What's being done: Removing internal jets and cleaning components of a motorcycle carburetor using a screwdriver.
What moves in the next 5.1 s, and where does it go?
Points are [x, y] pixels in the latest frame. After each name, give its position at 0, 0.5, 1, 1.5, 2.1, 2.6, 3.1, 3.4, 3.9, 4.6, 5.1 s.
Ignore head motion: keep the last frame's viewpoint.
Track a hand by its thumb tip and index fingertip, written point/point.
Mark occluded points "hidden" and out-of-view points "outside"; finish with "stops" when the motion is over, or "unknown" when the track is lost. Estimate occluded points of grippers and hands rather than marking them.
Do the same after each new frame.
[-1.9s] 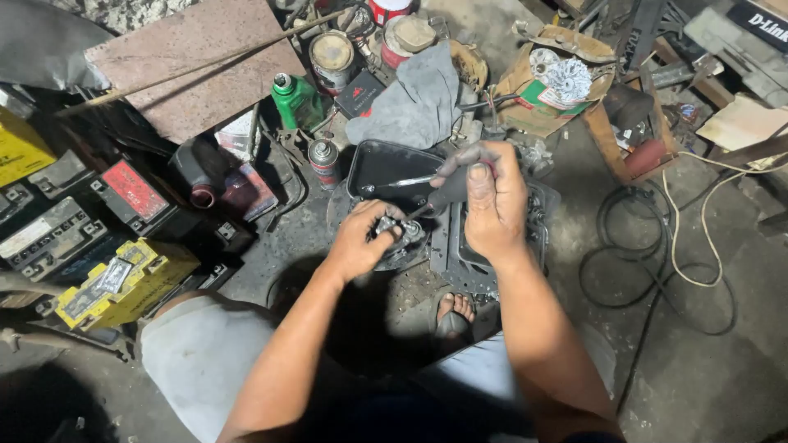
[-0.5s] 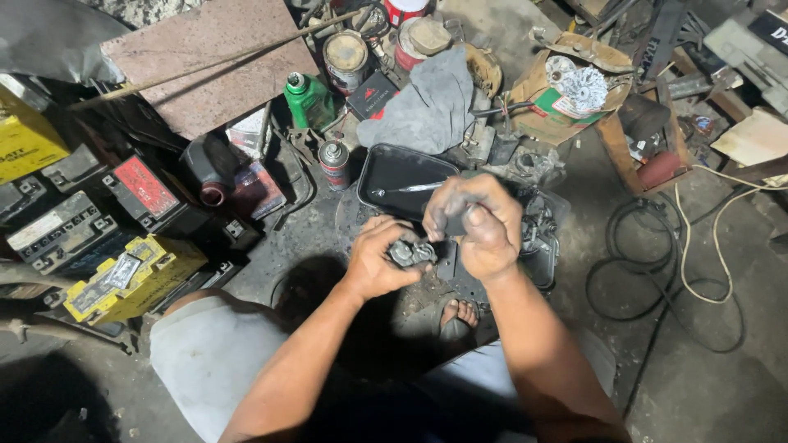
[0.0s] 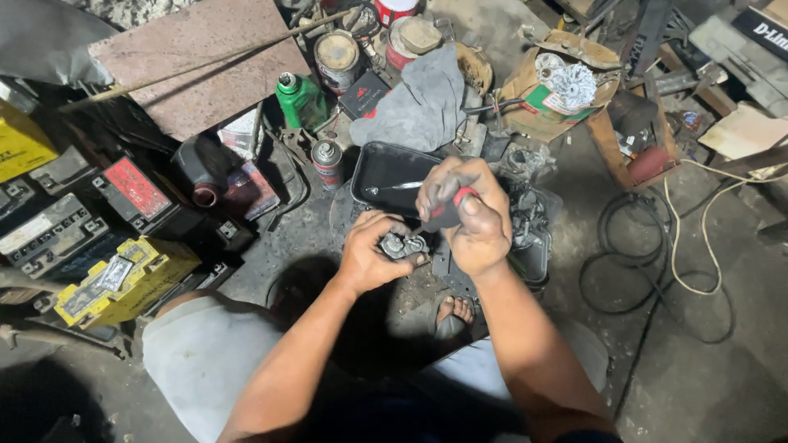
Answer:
black and red screwdriver: [443, 214] [437, 203] [443, 203] [439, 204] [438, 201] [438, 203] [436, 202] [434, 204] [438, 201] stops
right hand: [469, 198]/[445, 196] [426, 203]/[439, 158] [446, 207]/[448, 160] [443, 208]/[445, 162] [435, 208]/[440, 160] [438, 214]/[440, 162] [427, 210]/[439, 159] [428, 215]/[438, 157] [430, 208]/[445, 158] [434, 206]/[447, 151] [446, 209]/[451, 152]

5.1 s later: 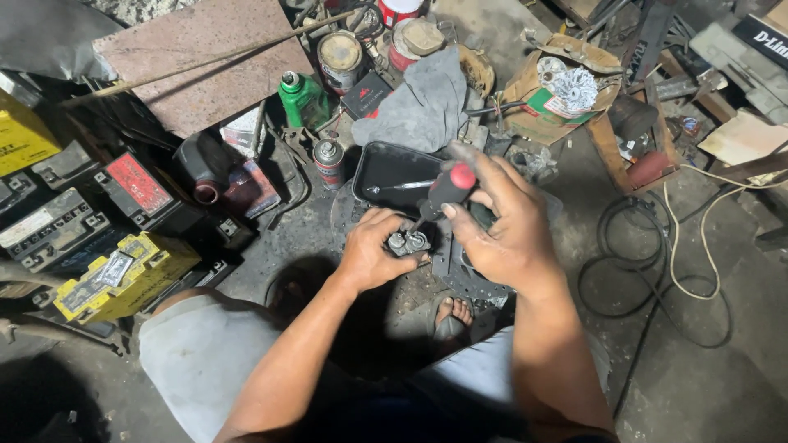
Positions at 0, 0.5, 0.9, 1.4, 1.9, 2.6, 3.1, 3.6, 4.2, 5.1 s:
right hand: [449, 206]/[454, 148] [447, 207]/[453, 151] [447, 208]/[452, 150] [429, 206]/[449, 149] [439, 204]/[447, 154] [432, 204]/[448, 153] [450, 206]/[456, 152] [444, 207]/[451, 155] [435, 206]/[447, 155] [445, 206]/[449, 159]

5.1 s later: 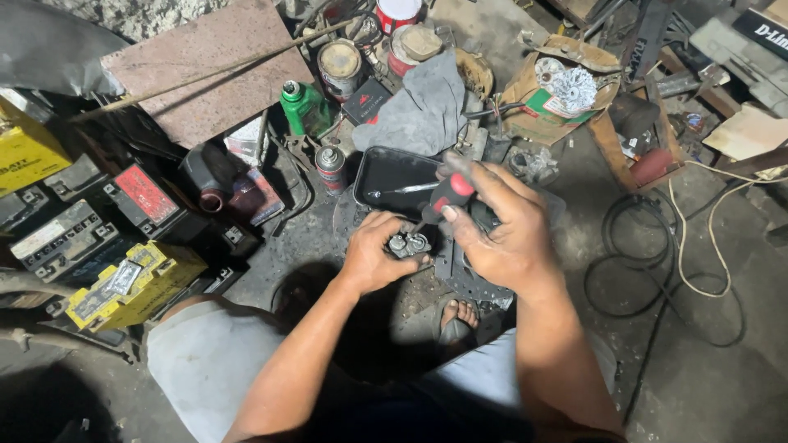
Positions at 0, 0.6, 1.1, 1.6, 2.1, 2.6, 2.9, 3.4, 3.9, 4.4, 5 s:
right hand: [442, 205]/[444, 159] [435, 204]/[445, 158] [443, 210]/[446, 166] [440, 213]/[450, 165] [424, 217]/[448, 148] [433, 213]/[444, 165] [429, 218]/[441, 164] [441, 211]/[445, 158] [449, 216]/[456, 159] [449, 219]/[455, 154] [431, 212]/[433, 179]

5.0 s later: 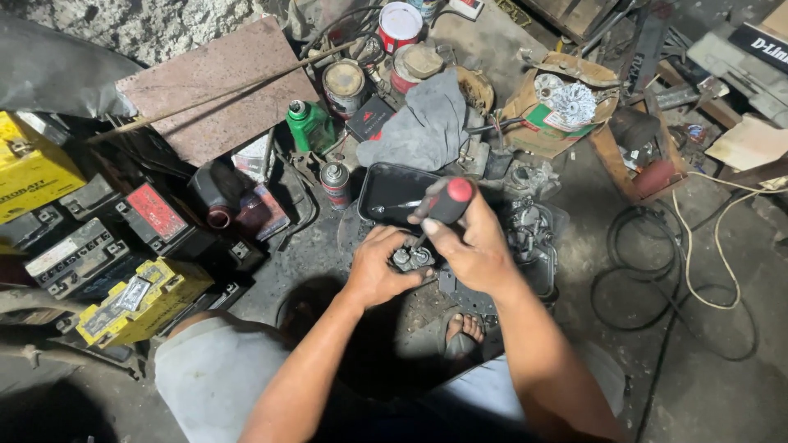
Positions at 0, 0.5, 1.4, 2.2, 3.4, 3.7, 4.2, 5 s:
black and red screwdriver: [443, 207] [447, 202] [461, 213] [467, 236] [470, 232] [464, 236] stops
right hand: [429, 225]/[431, 193] [430, 224]/[429, 202] [437, 236]/[439, 215] [503, 221]/[475, 224] [479, 232]/[483, 190] [470, 240]/[478, 198] [463, 240]/[472, 199] [458, 244]/[483, 197]

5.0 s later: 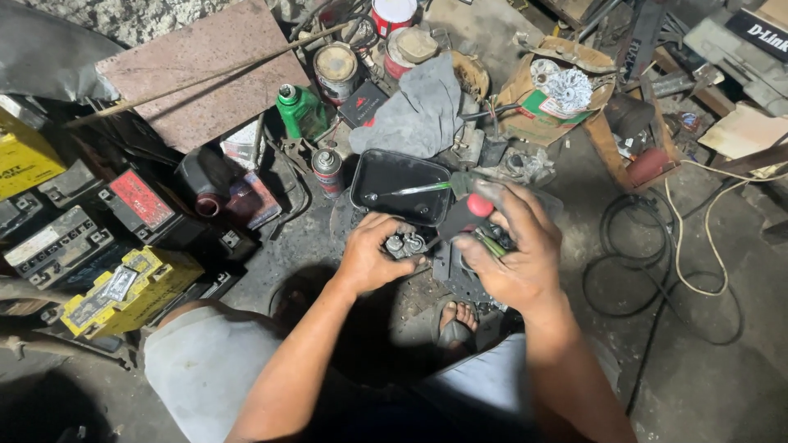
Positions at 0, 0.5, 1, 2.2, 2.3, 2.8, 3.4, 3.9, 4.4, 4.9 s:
right hand: [457, 232]/[483, 184] [453, 233]/[478, 185] [462, 229]/[480, 181] [470, 228]/[484, 183] [469, 237]/[479, 189] [463, 232]/[479, 193] [470, 227]/[493, 180] [469, 236]/[487, 190] [460, 233]/[494, 180] [480, 228]/[495, 177]

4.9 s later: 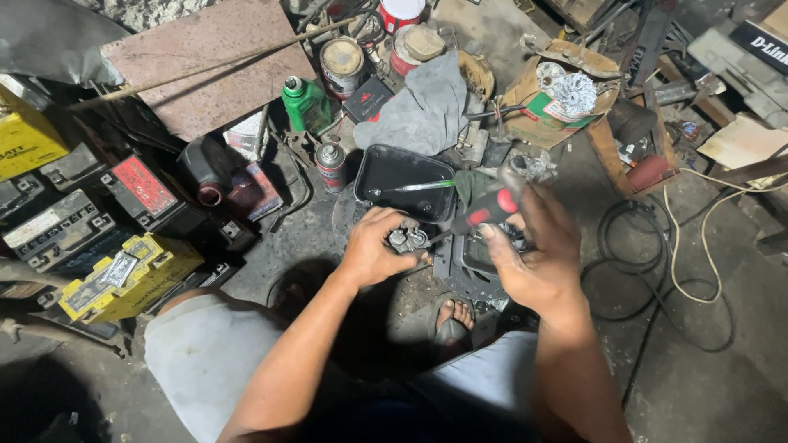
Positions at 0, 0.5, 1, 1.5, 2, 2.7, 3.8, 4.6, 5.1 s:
right hand: [486, 225]/[503, 175] [487, 220]/[508, 174] [491, 225]/[514, 180] [480, 231]/[495, 185] [469, 236]/[489, 193] [484, 226]/[497, 191] [475, 221]/[506, 175] [475, 219]/[512, 168] [485, 222]/[504, 171]

